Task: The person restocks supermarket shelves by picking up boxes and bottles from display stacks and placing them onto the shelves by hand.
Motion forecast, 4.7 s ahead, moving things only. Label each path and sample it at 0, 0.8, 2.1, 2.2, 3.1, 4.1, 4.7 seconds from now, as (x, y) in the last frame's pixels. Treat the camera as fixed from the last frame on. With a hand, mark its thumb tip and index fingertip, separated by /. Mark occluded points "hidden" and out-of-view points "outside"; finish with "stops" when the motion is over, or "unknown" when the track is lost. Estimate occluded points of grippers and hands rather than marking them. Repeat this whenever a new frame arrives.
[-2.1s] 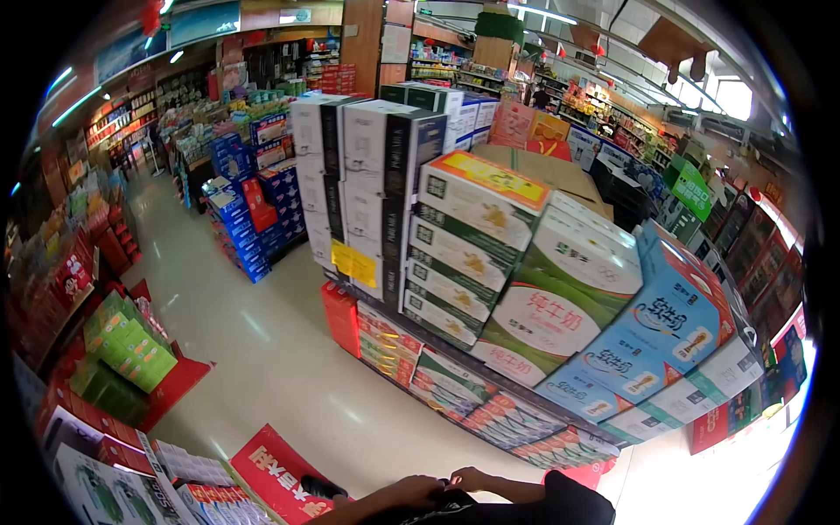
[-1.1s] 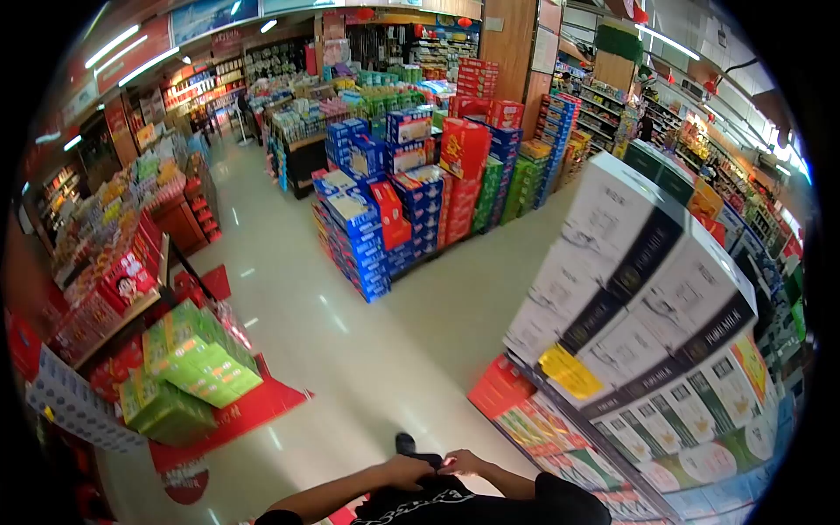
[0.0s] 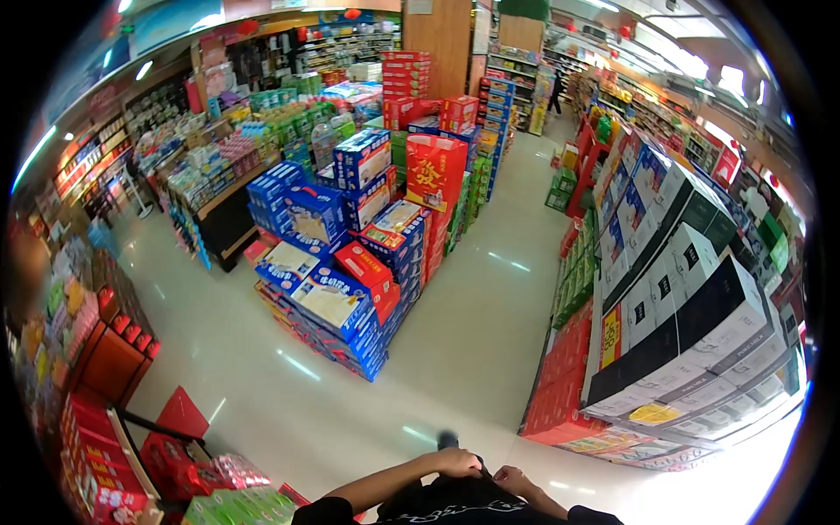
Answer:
left hand: (480, 477)/(474, 474) (392, 358)/(386, 370) (496, 206)/(493, 210) (499, 199)/(496, 203) (508, 153)/(506, 154) (521, 125)/(520, 127) (528, 129)/(527, 131)
right hand: (489, 484)/(496, 480) (516, 317)/(521, 320) (554, 211)/(552, 212) (555, 205)/(553, 206) (556, 172)/(555, 175) (554, 149)/(556, 151) (553, 124)/(552, 124)

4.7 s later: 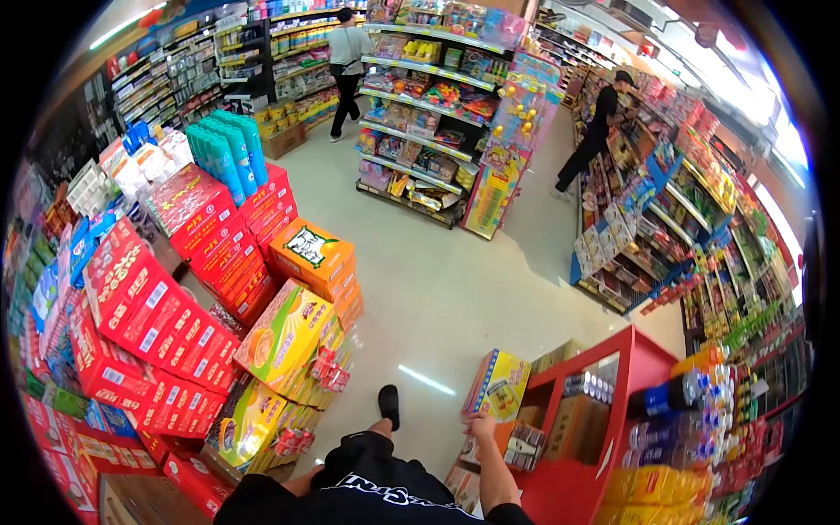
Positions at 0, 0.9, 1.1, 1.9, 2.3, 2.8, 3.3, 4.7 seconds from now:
left hand: (337, 469)/(334, 472) (377, 278)/(374, 284) (365, 289)/(360, 297) (330, 199)/(328, 206) (306, 181)/(306, 188) (282, 189)/(280, 197) (251, 175)/(249, 182) (159, 127)/(153, 133)
right hand: (471, 419)/(468, 417) (483, 302)/(483, 303) (480, 251)/(482, 252) (419, 185)/(418, 189) (375, 184)/(373, 190) (299, 148)/(300, 150) (293, 146)/(294, 147) (166, 120)/(164, 125)

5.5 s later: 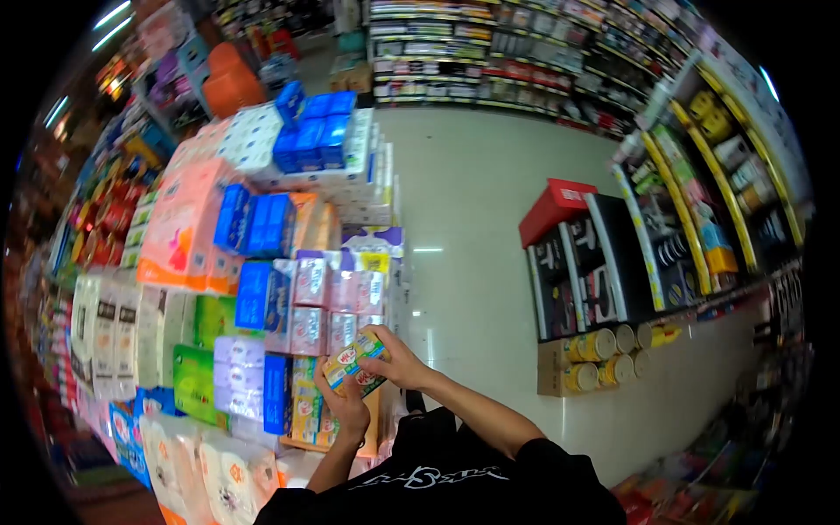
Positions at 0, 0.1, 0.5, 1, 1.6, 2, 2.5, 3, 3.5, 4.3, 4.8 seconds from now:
yellow-green soap pack: (354, 362) (376, 355) (404, 401) (307, 419) (300, 415) (300, 415) (300, 415) hidden hidden hidden hidden
blue mosquito repellent box with colored bottles pictured: (276, 392) (276, 392) (276, 392) (276, 392) (276, 392) (276, 395) (227, 392) (433, 379) (600, 363) (629, 267) (681, 341)
left hand: (346, 375)/(325, 358) (372, 362)/(344, 341) (420, 416)/(374, 401) (330, 425)/(279, 435) (316, 425)/(276, 428) (285, 418)/(272, 423) (234, 436)/(211, 432) (371, 401)/(362, 377) (577, 359)/(575, 339) (617, 256)/(599, 243) (687, 338)/(671, 308)
right hand: (360, 363)/(362, 333) (385, 349)/(385, 327) (408, 395)/(405, 367) (307, 416)/(293, 387) (278, 376)/(272, 367) (262, 373)/(264, 356) (246, 356)/(225, 335) (516, 380)/(521, 351) (644, 375)/(657, 363) (672, 274)/(665, 264) (704, 358)/(700, 348)

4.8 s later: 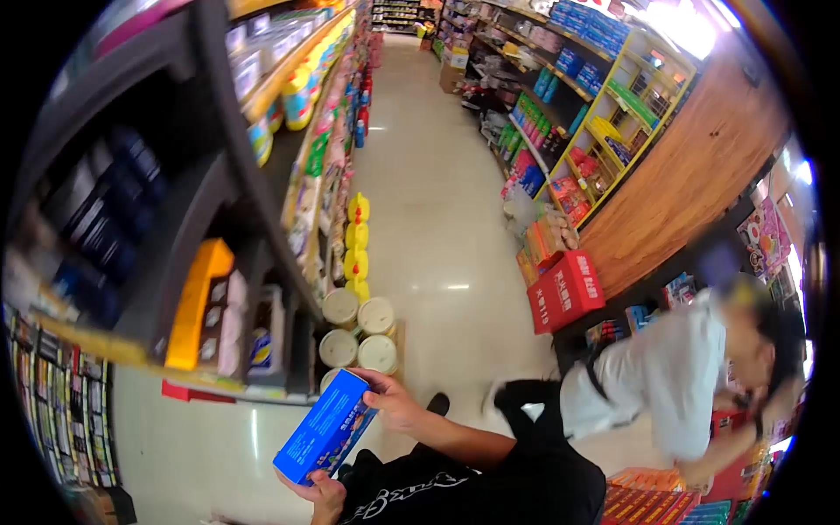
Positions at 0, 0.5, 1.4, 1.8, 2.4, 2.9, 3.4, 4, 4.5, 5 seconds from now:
blue mosquito repellent box with colored bottles pictured: (325, 428) (506, 231) (501, 113) (504, 73) (513, 52) (550, 47) (560, 51) (558, 45) hidden hidden
left hand: (316, 475)/(273, 456) (467, 218)/(462, 223) (487, 116)/(477, 111) (488, 82)/(483, 74) (500, 58)/(501, 53) (540, 53)/(542, 49) (555, 57)/(557, 55) (551, 55)/(556, 53) (521, 52)/(524, 51) (541, 53)/(535, 49)
right hand: (362, 395)/(346, 371) (528, 230)/(521, 225) (516, 124)/(519, 125) (514, 83)/(516, 84) (520, 63)/(527, 64) (555, 57)/(561, 59) (559, 60)/(569, 64) (554, 61)/(563, 64) (535, 77)/(540, 85) (537, 110)/(537, 121)

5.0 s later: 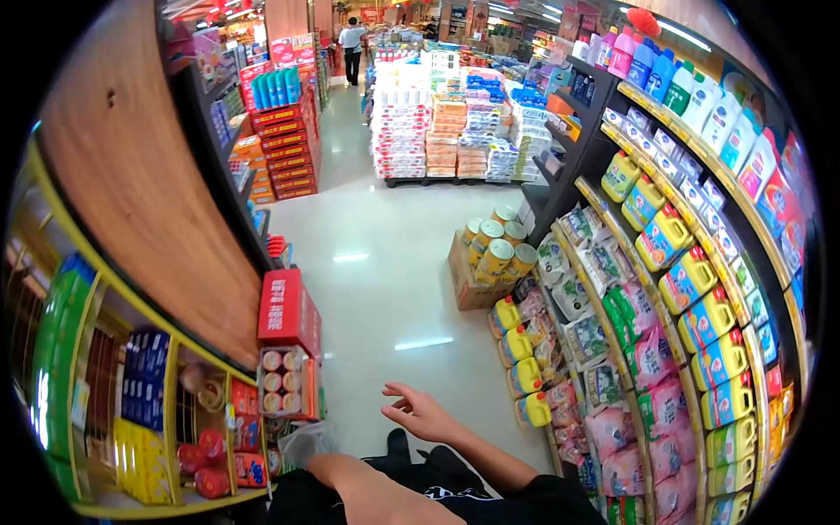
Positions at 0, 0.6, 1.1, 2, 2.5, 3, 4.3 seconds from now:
blue mosquito repellent box with white bottles pictured: hidden hidden hidden (494, 97) (494, 97) (494, 97) (498, 74)
left hand: outside (466, 177)/(479, 188) (445, 107)/(453, 112) (482, 62)/(486, 68) (497, 59)/(499, 64) (511, 58)/(512, 62) (494, 73)/(493, 74)
right hand: (385, 410)/(387, 385) (442, 224)/(444, 222) (432, 149)/(434, 149) (481, 106)/(488, 108) (497, 97)/(503, 99) (505, 94)/(509, 96) (504, 76)/(506, 74)

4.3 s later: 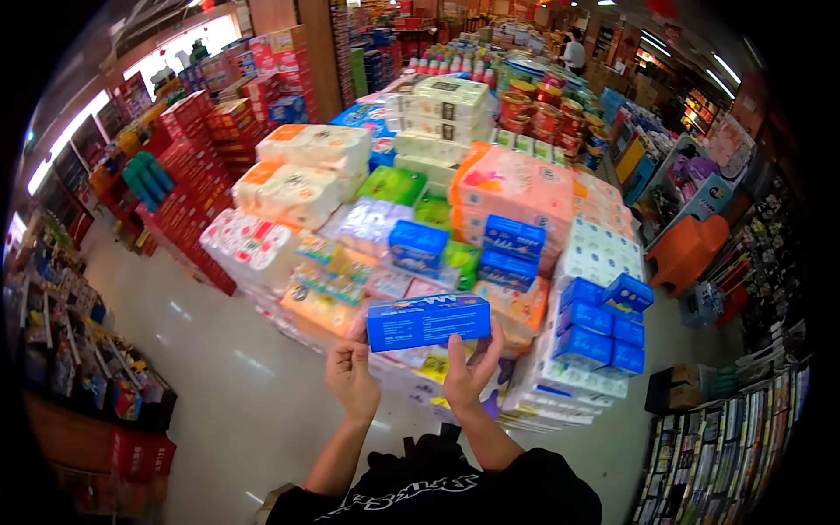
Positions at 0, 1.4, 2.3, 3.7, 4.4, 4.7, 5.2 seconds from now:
blue mosquito repellent box with white bottles pictured: (428, 322) (90, 484) hidden hidden hidden hidden hidden
left hand: (359, 345)/(361, 348) (96, 513)/(98, 512) unknown
right hand: (454, 339)/(488, 317) (89, 477)/(80, 460) unknown

